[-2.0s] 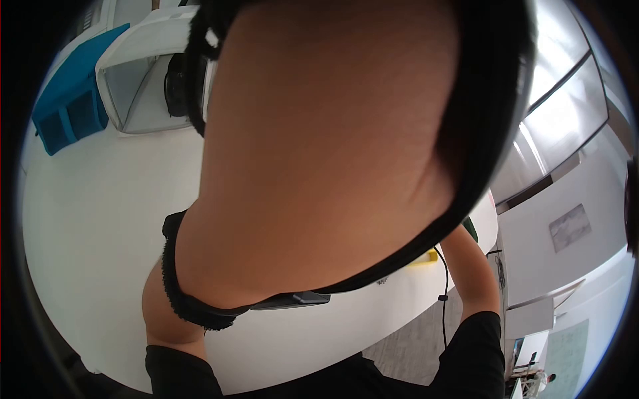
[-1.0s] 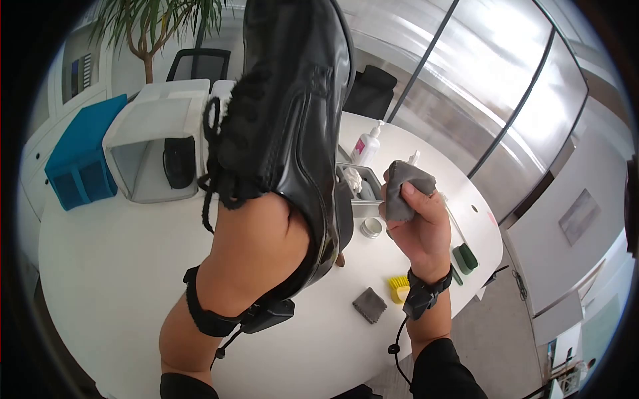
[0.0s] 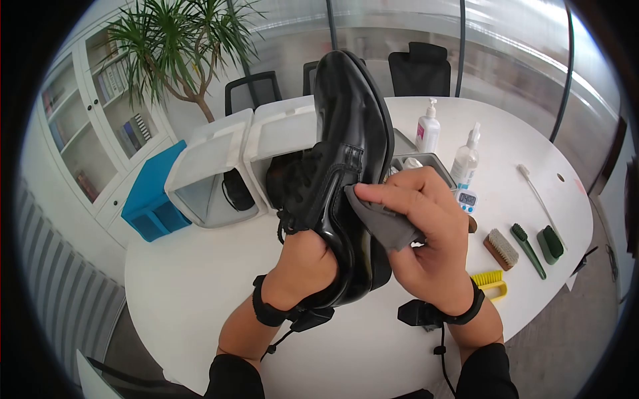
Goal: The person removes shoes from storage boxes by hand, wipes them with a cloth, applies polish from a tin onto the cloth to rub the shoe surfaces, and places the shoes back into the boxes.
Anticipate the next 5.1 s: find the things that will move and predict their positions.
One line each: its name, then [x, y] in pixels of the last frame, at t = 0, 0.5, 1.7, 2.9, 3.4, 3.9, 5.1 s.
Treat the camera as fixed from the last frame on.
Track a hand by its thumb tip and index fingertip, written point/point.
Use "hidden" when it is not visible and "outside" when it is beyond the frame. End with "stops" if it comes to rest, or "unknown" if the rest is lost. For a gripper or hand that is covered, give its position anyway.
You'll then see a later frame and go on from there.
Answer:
black leather lace-up shoe: [339, 175] [325, 173] [318, 177] [343, 204] [336, 211] [324, 217] [283, 196]
gray polishing cloth: [384, 221] [376, 253] [367, 290] [385, 227] [352, 267] [361, 258] [370, 246]
left hand: [354, 229]/[358, 194] [337, 221]/[341, 189] [324, 213]/[325, 175] [321, 200]/[329, 199] [303, 204]/[309, 205] [289, 204]/[297, 206] [264, 173]/[282, 178]
right hand: [397, 231]/[368, 193] [390, 263]/[358, 227] [389, 285]/[356, 273] [400, 233]/[357, 207] [349, 257]/[328, 238] [354, 251]/[335, 225] [379, 245]/[346, 221]

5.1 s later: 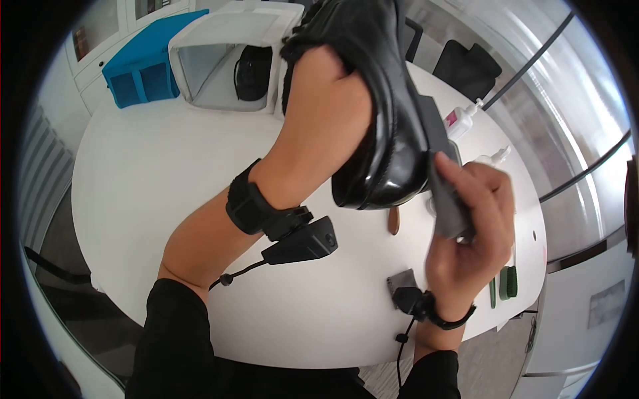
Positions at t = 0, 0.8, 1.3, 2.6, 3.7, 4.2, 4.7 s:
black leather lace-up shoe: [379, 90] [360, 73] [368, 83] [436, 100] [463, 160] [445, 142] [446, 126]
gray polishing cloth: [447, 201] [426, 214] [425, 238] [452, 226] [544, 190] [505, 188] [459, 221]
left hand: [379, 49]/[388, 70] [345, 49]/[373, 52] [342, 44]/[371, 30] [423, 180]/[442, 137] [419, 232]/[440, 226] [416, 215]/[443, 189] [433, 207]/[450, 172]
right hand: [447, 205]/[443, 162] [427, 224]/[427, 163] [424, 230]/[436, 182] [445, 216]/[459, 179] [532, 191]/[555, 160] [499, 195]/[519, 152] [457, 224]/[482, 173]

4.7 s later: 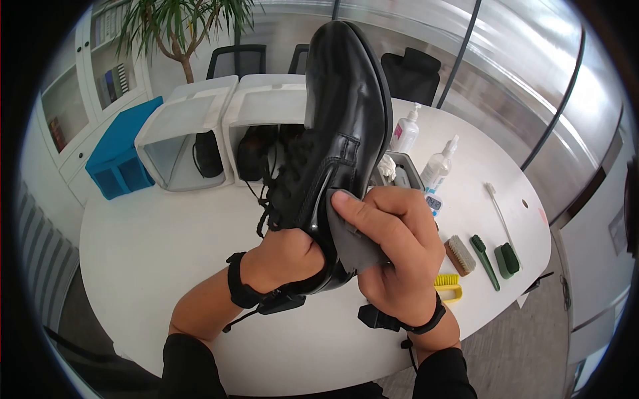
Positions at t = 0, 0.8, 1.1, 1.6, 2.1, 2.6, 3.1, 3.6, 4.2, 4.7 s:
black leather lace-up shoe: [334, 160] [298, 153] [307, 158] [329, 162] [324, 163] [321, 161] [311, 159] [298, 156] [246, 149] [226, 163]
gray polishing cloth: [352, 237] [344, 246] [348, 241] [362, 229] [349, 237] [345, 241] [344, 242] [345, 241] [338, 266] [330, 279]
left hand: [347, 229]/[350, 196] [317, 200]/[321, 169] [331, 217]/[325, 161] [328, 217]/[342, 188] [332, 218]/[334, 186] [331, 212]/[334, 178] [325, 204]/[330, 170] [320, 204]/[312, 152] [276, 206]/[230, 161] [273, 232]/[234, 174]
right hand: [367, 238]/[342, 195] [363, 248]/[321, 212] [366, 242]/[329, 206] [373, 231]/[344, 193] [367, 235]/[333, 198] [367, 243]/[330, 205] [366, 245]/[327, 206] [366, 243]/[327, 205] [352, 258]/[318, 228] [342, 270]/[308, 240]

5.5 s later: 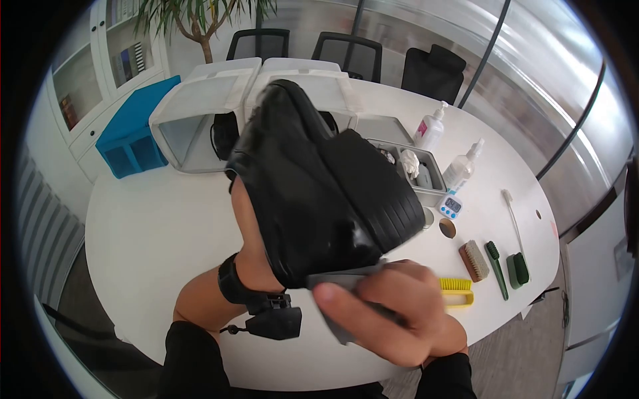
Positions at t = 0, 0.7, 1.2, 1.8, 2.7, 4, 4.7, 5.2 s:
black leather lace-up shoe: [315, 190] [313, 195] [347, 210] [357, 201] [253, 242] [265, 252] [273, 253] [273, 249]
gray polishing cloth: [342, 294] [333, 296] [328, 311] [340, 253] [290, 263] [272, 268] [294, 259] [357, 228]
left hand: [313, 223]/[327, 166] [272, 158]/[308, 125] [308, 213]/[336, 164] [335, 224]/[363, 176] [250, 243]/[278, 227] [276, 264]/[282, 273] [280, 263]/[284, 273] [284, 264]/[286, 272]
right hand: [345, 311]/[325, 290] [331, 298]/[318, 279] [326, 307]/[317, 308] [342, 271]/[357, 253] [308, 267]/[308, 255] [294, 264]/[273, 245] [317, 257]/[289, 238] [365, 235]/[349, 215]

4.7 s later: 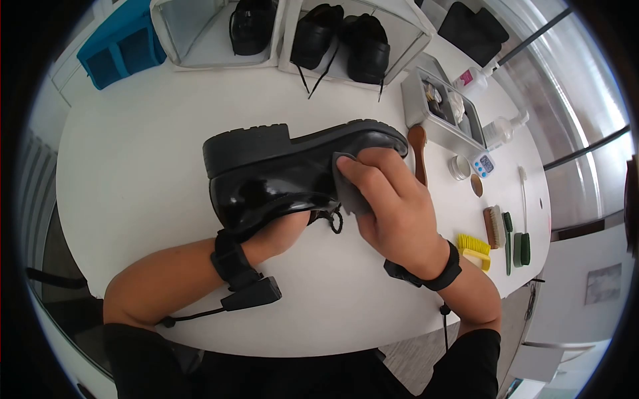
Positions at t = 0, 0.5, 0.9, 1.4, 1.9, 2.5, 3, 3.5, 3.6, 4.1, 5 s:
black leather lace-up shoe: [300, 175] [299, 169] [299, 168] [294, 169] [301, 170] [290, 162] [295, 157] [302, 162] [300, 162] [304, 161] hidden
gray polishing cloth: [348, 188] [415, 161] [419, 166] [327, 170] [325, 182] [243, 208] [266, 234] [316, 170] [275, 202] [292, 226] [349, 153]
left hand: [309, 189]/[311, 202] [311, 190]/[312, 202] [307, 183]/[308, 200] [303, 184]/[311, 192] [329, 182]/[335, 185] [338, 186]/[346, 188] [314, 184]/[324, 189] [359, 196]/[368, 186] [359, 195]/[367, 185] [351, 191]/[359, 179] unknown
right hand: [376, 189]/[353, 158] [421, 171]/[411, 144] [425, 175]/[415, 151] [354, 175]/[322, 139] [341, 197]/[301, 165] [281, 207]/[217, 186] [294, 234]/[240, 215] [343, 183]/[291, 145] [317, 201]/[246, 173] [320, 231]/[262, 204] [373, 167]/[323, 134]

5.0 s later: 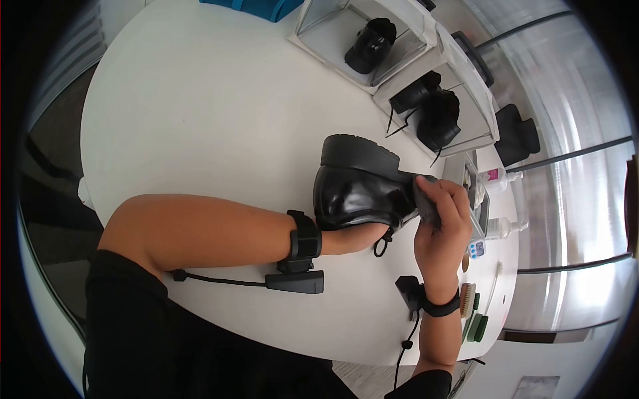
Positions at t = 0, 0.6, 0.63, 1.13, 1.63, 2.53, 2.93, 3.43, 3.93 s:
gray polishing cloth: [425, 202] [439, 210] [436, 209] [394, 225] [411, 205] [428, 203] stops
right hand: [432, 219]/[420, 182] [443, 222]/[439, 189] [441, 222]/[438, 189] [407, 234]/[402, 197] [411, 219]/[421, 192] [429, 213]/[437, 193] stops

